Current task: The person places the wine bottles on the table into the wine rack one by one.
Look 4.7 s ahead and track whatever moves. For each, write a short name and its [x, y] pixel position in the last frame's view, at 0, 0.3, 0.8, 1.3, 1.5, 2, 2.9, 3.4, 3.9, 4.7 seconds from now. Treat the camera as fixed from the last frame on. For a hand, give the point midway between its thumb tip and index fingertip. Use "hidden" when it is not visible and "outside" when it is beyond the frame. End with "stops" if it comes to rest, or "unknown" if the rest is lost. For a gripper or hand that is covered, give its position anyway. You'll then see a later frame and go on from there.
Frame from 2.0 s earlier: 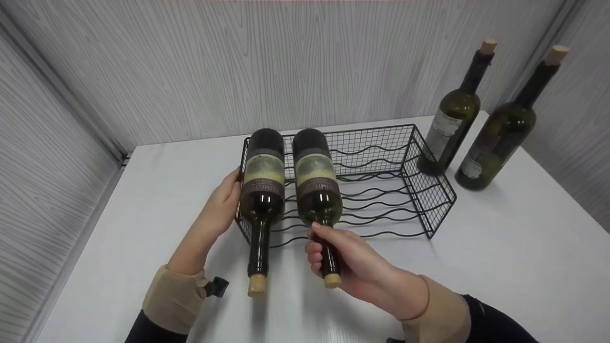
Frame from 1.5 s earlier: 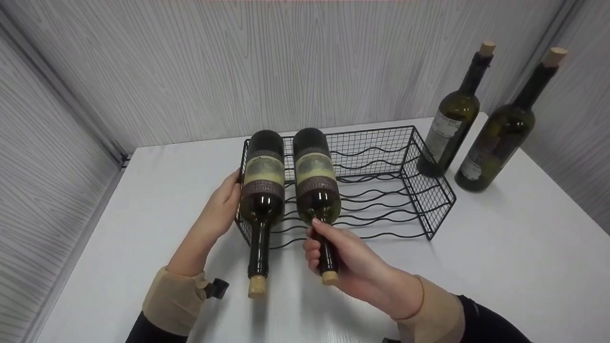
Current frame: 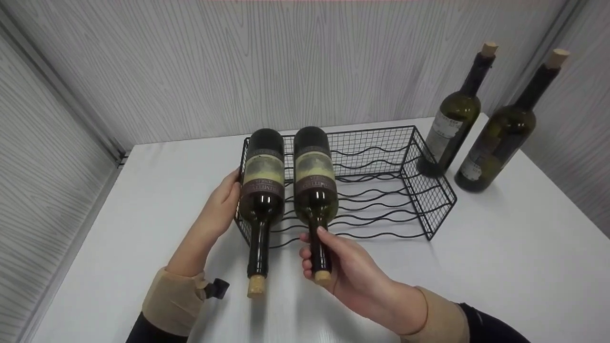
right hand: [303, 229] [304, 229] [304, 230] [305, 230] [305, 230] [305, 230] [306, 230] [309, 232] [324, 235] [355, 226]

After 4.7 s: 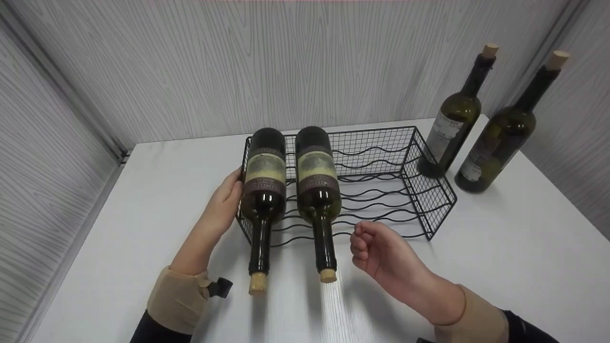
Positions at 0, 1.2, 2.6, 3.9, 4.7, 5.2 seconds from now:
right hand: [356, 225] [417, 181] [531, 132] [511, 141] [492, 131] [491, 133]

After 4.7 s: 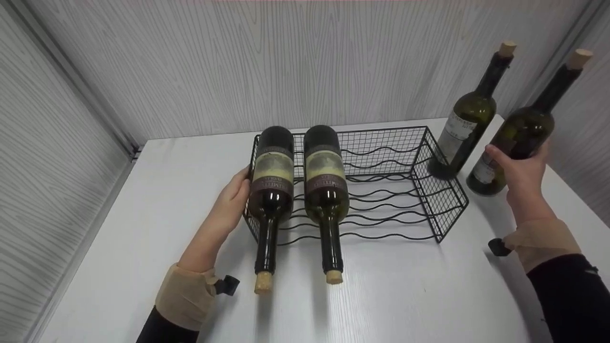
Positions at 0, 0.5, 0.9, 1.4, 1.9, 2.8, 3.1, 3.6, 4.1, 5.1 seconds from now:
dark green corked wine bottle: [521, 135] [522, 135] [523, 136] [523, 140] [522, 144] [521, 155] [521, 156] [521, 156] [521, 156] [525, 148]
right hand: [507, 132] [507, 134] [501, 137] [501, 142] [498, 146] [494, 157] [494, 158] [496, 156] [495, 157] [493, 151]

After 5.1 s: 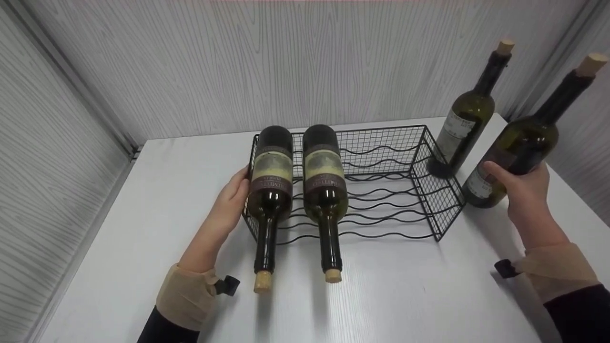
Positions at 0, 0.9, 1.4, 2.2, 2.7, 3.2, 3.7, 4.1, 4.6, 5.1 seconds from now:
dark green corked wine bottle: [522, 147] [538, 133] [530, 138] [515, 151] [506, 159] [496, 169] [480, 182] [474, 186] [472, 189] [470, 190]
right hand: [492, 150] [501, 137] [498, 139] [493, 147] [490, 151] [477, 154] [468, 161] [466, 168] stops

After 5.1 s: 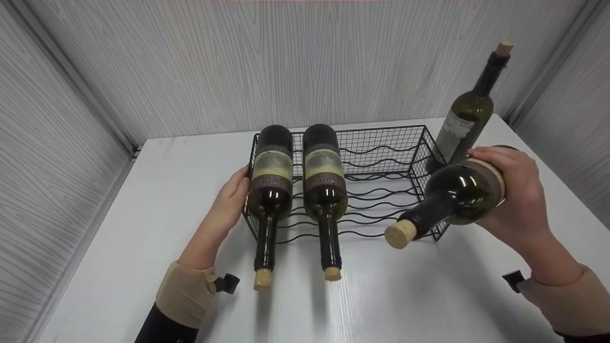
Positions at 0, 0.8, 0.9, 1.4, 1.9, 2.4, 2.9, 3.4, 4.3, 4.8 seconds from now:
dark green corked wine bottle: [469, 190] [470, 191] [469, 191] [466, 192] [462, 195] [455, 199] [449, 203] [444, 208] [435, 215] [436, 219]
left hand: [246, 166] [238, 157] [239, 155] [271, 153] [328, 189] [349, 205] [363, 215] [370, 224] [394, 260] [398, 291]
right hand: [463, 172] [463, 172] [463, 173] [461, 174] [459, 175] [449, 175] [445, 180] [436, 181] [428, 184] [435, 181]

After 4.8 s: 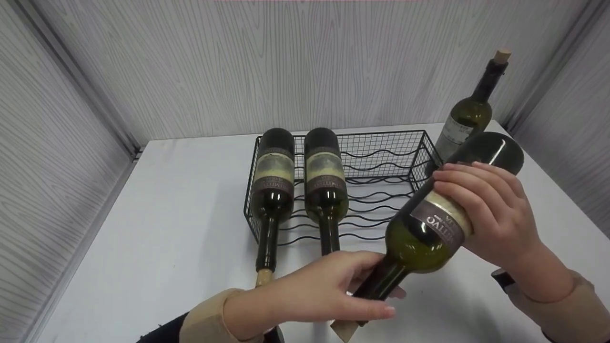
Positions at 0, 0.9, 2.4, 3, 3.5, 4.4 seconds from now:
dark green corked wine bottle: [435, 221] [427, 236] [417, 237] [416, 235] [416, 233] [413, 220]
left hand: [397, 292] [423, 300] [408, 303] [406, 298] [400, 300] [396, 289]
right hand: [434, 184] [424, 193] [410, 196] unknown

